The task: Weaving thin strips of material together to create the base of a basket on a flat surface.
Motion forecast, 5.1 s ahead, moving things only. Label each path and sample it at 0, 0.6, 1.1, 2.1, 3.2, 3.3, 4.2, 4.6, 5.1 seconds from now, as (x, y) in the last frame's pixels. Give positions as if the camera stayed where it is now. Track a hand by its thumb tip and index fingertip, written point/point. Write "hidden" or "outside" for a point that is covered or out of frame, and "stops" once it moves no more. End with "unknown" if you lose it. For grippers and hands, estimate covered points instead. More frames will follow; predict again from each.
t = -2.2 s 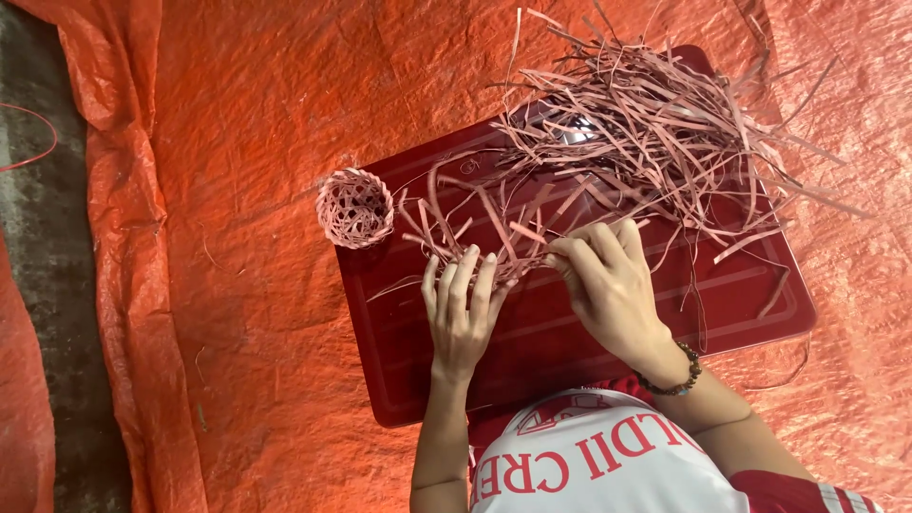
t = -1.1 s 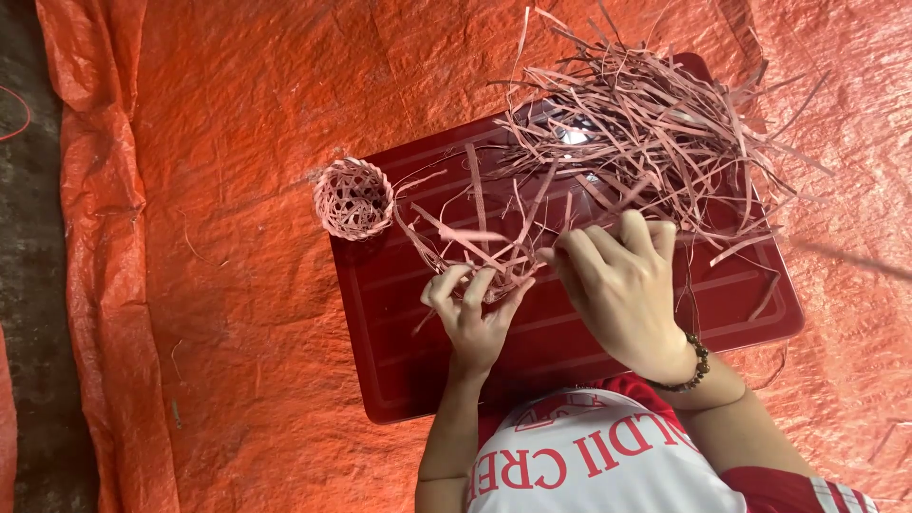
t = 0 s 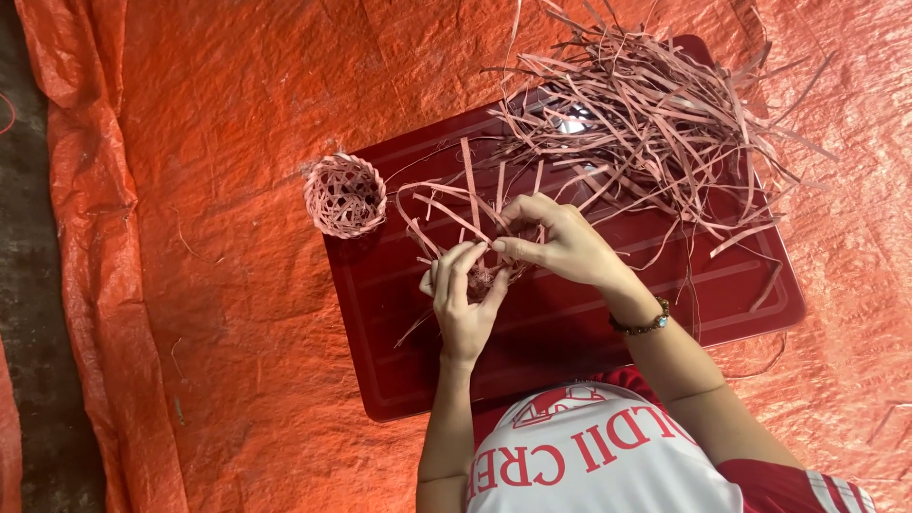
partly woven pink basket with loose strip ends: (482, 265) (478, 269) (481, 266) (476, 277) (484, 282) stops
left hand: (507, 268)/(485, 247) (475, 266)/(474, 250) (479, 267)/(490, 249) (488, 287)/(488, 273) (509, 292)/(502, 273) (509, 291)/(500, 273) (515, 293)/(493, 268) (513, 294)/(503, 275) (511, 295)/(511, 277)
right hand: (497, 248)/(499, 229) (481, 259)/(481, 248) (480, 260)/(483, 251) (501, 278)/(499, 264) (512, 281)/(508, 265) (512, 282)/(511, 268) (509, 272)/(506, 266) (510, 279)/(510, 272) (511, 279)/(517, 272)

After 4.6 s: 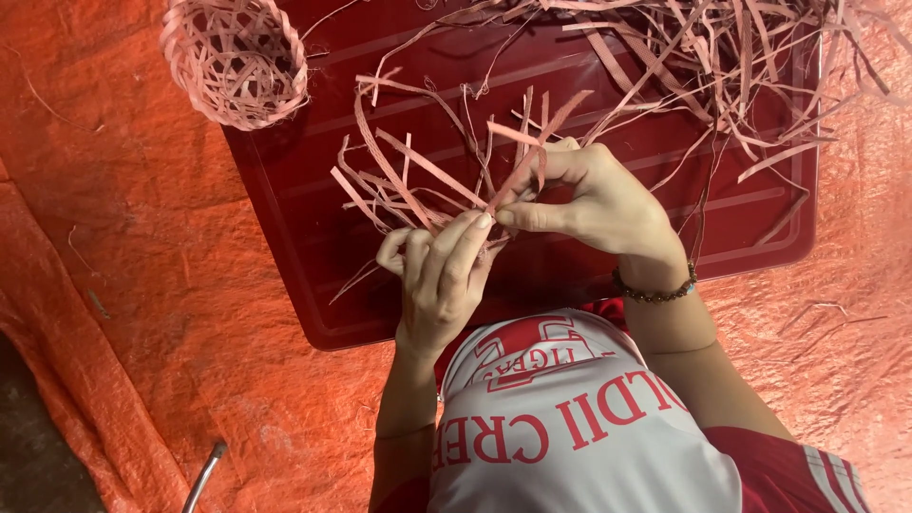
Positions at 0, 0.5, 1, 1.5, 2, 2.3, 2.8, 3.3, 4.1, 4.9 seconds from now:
partly woven pink basket with loose strip ends: (459, 228) (465, 227) (463, 226) (468, 224) (465, 226) (467, 223) (474, 222) (473, 213) (492, 208) (473, 199)
left hand: (495, 235)/(488, 218) (494, 238)/(498, 220) (498, 239)/(486, 227) (494, 231)/(485, 221) (474, 233)/(486, 235) (496, 222)/(491, 212) (489, 231)/(489, 231) (522, 232)/(486, 204) (520, 221)/(481, 197) (493, 207)/(459, 186)
right hand: (496, 223)/(499, 214) (498, 222)/(507, 213) (499, 227)/(506, 214) (503, 219)/(511, 207) (508, 221)/(512, 209) (506, 216)/(511, 202) (537, 240)/(513, 219) (538, 204)/(514, 167) (530, 198)/(541, 185) (497, 182)/(495, 167)

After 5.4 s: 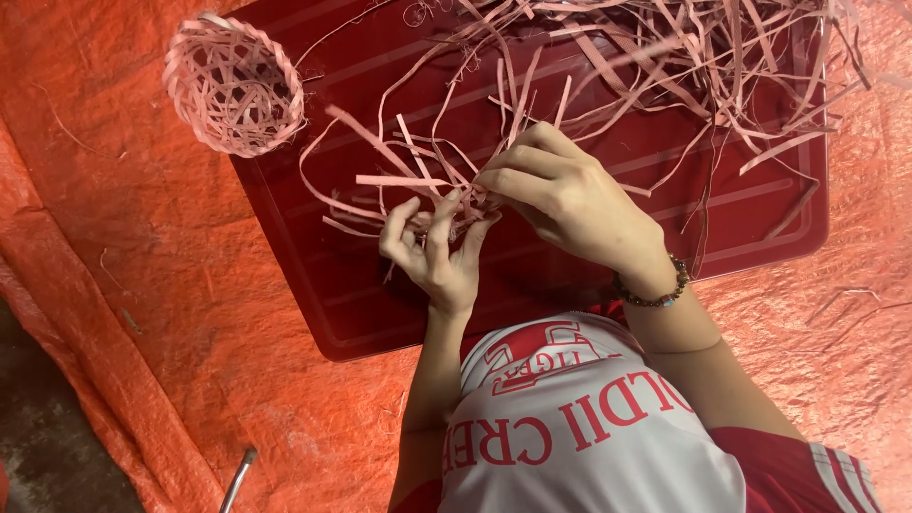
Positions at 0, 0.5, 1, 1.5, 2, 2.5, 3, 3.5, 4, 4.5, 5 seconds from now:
partly woven pink basket with loose strip ends: (462, 214) (450, 218) (455, 207) (470, 241) (512, 243) (497, 225) (476, 239) (482, 250) (482, 244) stops
left hand: (484, 217)/(452, 199) (464, 221)/(477, 202) (458, 201)/(474, 194) (495, 287)/(507, 290) (548, 250)/(552, 260) (504, 229)/(518, 239) (511, 246)/(500, 236) (520, 262)/(505, 254) (521, 250)/(506, 239) (526, 243)/(507, 237) (522, 250)/(498, 241)
right hand: (493, 191)/(483, 182) (494, 185)/(478, 207) (499, 186)/(483, 207) (526, 248)/(519, 252) (594, 256)/(584, 232) (533, 239)/(538, 226) (508, 224)/(520, 221) (509, 236)/(524, 233) (517, 231)/(517, 231) (526, 220)/(519, 217) (523, 220)/(520, 227)

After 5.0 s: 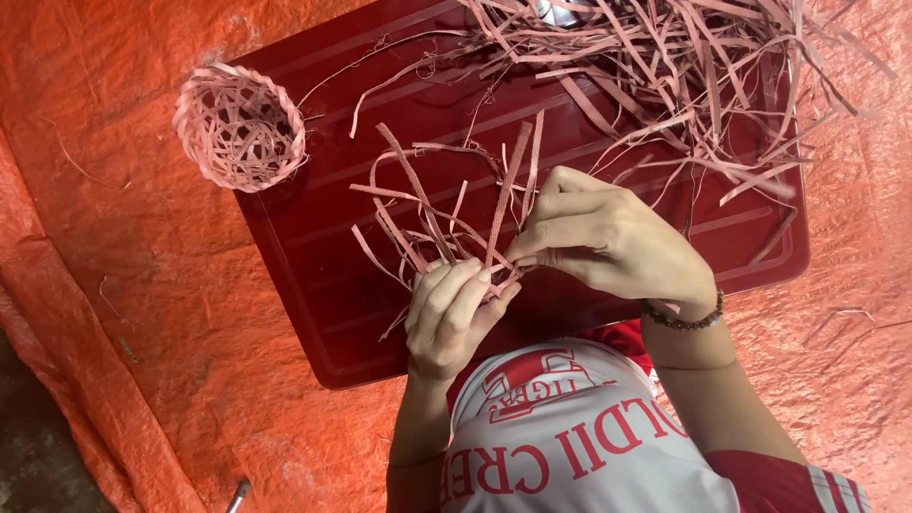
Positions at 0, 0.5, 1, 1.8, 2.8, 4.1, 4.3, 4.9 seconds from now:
partly woven pink basket with loose strip ends: (477, 272) (481, 268) (478, 267) (478, 266) (478, 271) (484, 260) (476, 259) (451, 260)
left hand: (515, 281)/(491, 275) (533, 283)/(499, 278) (496, 264)/(499, 272) (511, 272)/(505, 282) (502, 282)/(475, 269) (506, 275)/(409, 261) (491, 272)/(407, 255) (452, 291)/(380, 282)
right hand: (514, 256)/(511, 262) (593, 378)/(582, 331) (524, 288)/(503, 248) (524, 267)/(513, 242) (517, 264)/(507, 252) (577, 256)/(585, 232) (540, 230)/(538, 222) (506, 243)/(495, 243)

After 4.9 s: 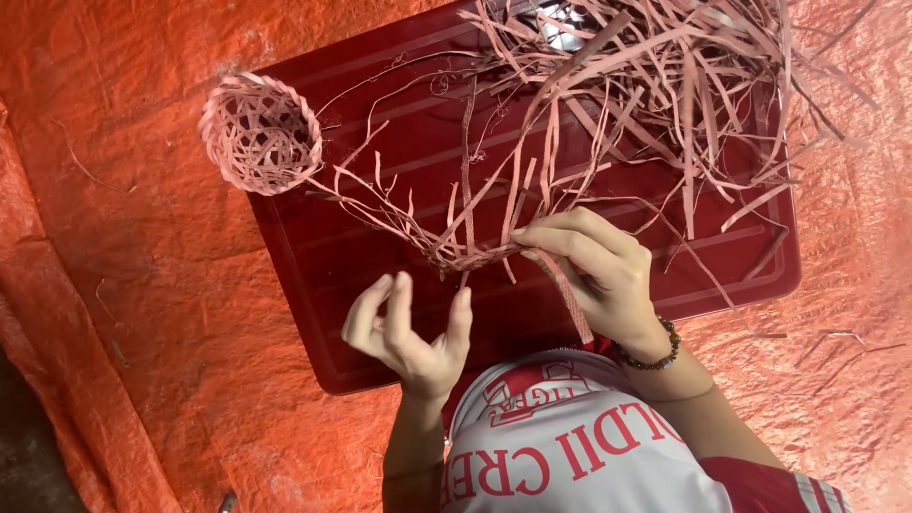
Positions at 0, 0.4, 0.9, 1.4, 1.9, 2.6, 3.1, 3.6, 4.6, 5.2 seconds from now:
partly woven pink basket with loose strip ends: (470, 258) (484, 260) (489, 258) (497, 255) (497, 255) (497, 260) (501, 265) (503, 269) (510, 272) (509, 276)
left hand: (466, 291)/(400, 279) (496, 267)/(477, 238) (502, 258)/(477, 228) (501, 250)/(487, 219) (490, 245)/(486, 215) (485, 244)/(483, 227) (487, 251)/(497, 241) (497, 249)/(510, 233) (517, 256)/(485, 227) (472, 248)/(482, 246)

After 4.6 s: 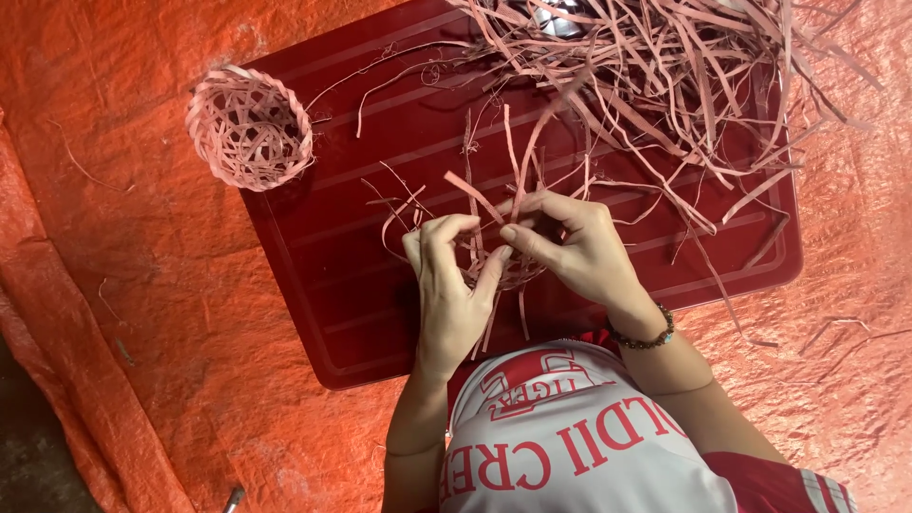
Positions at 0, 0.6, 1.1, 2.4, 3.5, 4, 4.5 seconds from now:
left hand: (509, 248)/(474, 218) (461, 239)/(471, 238) (488, 244)/(485, 236) (499, 241)/(504, 232) (512, 255)/(493, 234) (514, 273)/(466, 229) (507, 266)/(480, 237)
right hand: (503, 228)/(507, 220) (504, 237)/(500, 234) (504, 237)/(504, 236) (512, 226)/(509, 210) (516, 238)/(517, 230) (517, 222)/(516, 215) (530, 218)/(527, 211)

